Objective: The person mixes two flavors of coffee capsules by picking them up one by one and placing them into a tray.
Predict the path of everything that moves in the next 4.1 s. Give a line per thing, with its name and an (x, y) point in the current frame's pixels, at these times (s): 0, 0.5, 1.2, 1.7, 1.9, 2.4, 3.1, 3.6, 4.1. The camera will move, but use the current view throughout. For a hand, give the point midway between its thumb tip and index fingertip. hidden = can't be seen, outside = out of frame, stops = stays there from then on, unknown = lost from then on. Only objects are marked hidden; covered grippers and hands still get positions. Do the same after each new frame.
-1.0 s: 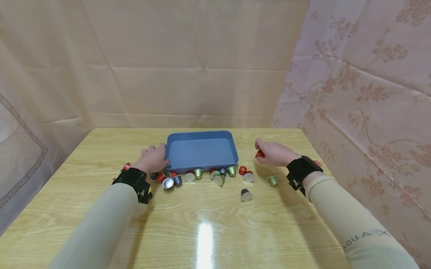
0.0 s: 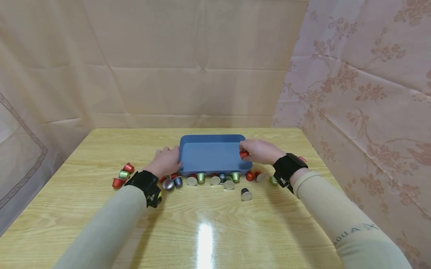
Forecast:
red coffee capsule: (244, 155) (244, 161) (246, 167) (248, 168) hidden hidden hidden (251, 172) (251, 172)
left hand: (181, 156) (183, 158) (186, 158) (187, 159) (186, 159) (185, 164) (185, 165) (185, 166) (185, 169)
right hand: (244, 157) (243, 164) (247, 170) (250, 169) (250, 170) (250, 171) (251, 171) (246, 168) (257, 157)

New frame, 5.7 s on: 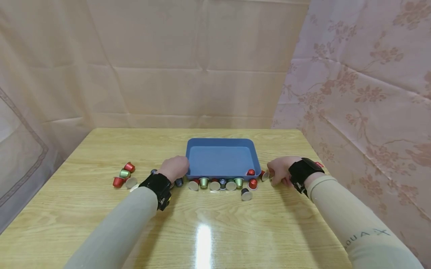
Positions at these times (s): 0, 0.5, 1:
green coffee capsule: (274, 176) (271, 169) (268, 160)
right hand: (275, 181) (274, 173) (267, 160)

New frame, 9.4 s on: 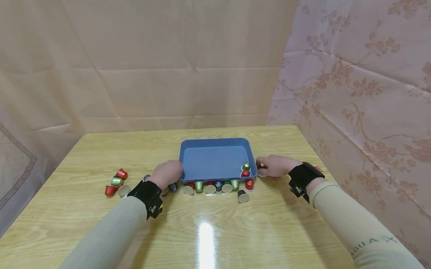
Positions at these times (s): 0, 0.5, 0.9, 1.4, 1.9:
red coffee capsule: (261, 170) (262, 169) (262, 168) (263, 167) (261, 160)
right hand: (258, 172) (258, 170) (260, 171) (261, 170) (260, 162)

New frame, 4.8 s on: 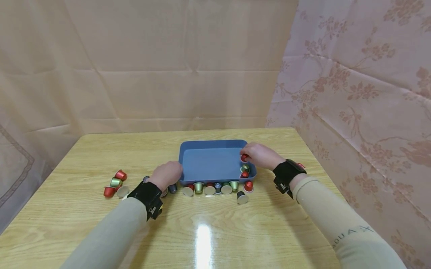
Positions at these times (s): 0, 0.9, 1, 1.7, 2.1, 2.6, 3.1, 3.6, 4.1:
right hand: (243, 159) (243, 163) (243, 163) (243, 163) (242, 160) (244, 153) (244, 155) (242, 159) (241, 169)

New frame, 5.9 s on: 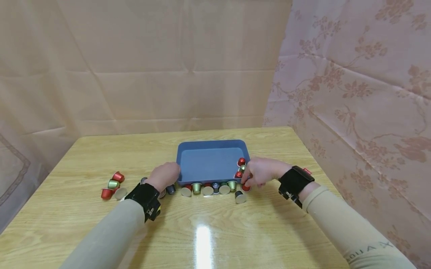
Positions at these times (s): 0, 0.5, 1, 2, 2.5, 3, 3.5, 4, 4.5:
red coffee capsule: (246, 186) (249, 187) (250, 188) (253, 187) (253, 183) (251, 178) (247, 172) (243, 164) (240, 159)
right hand: (245, 186) (248, 188) (249, 190) (252, 190) (252, 185) (250, 181) (247, 175) (242, 168) (239, 164)

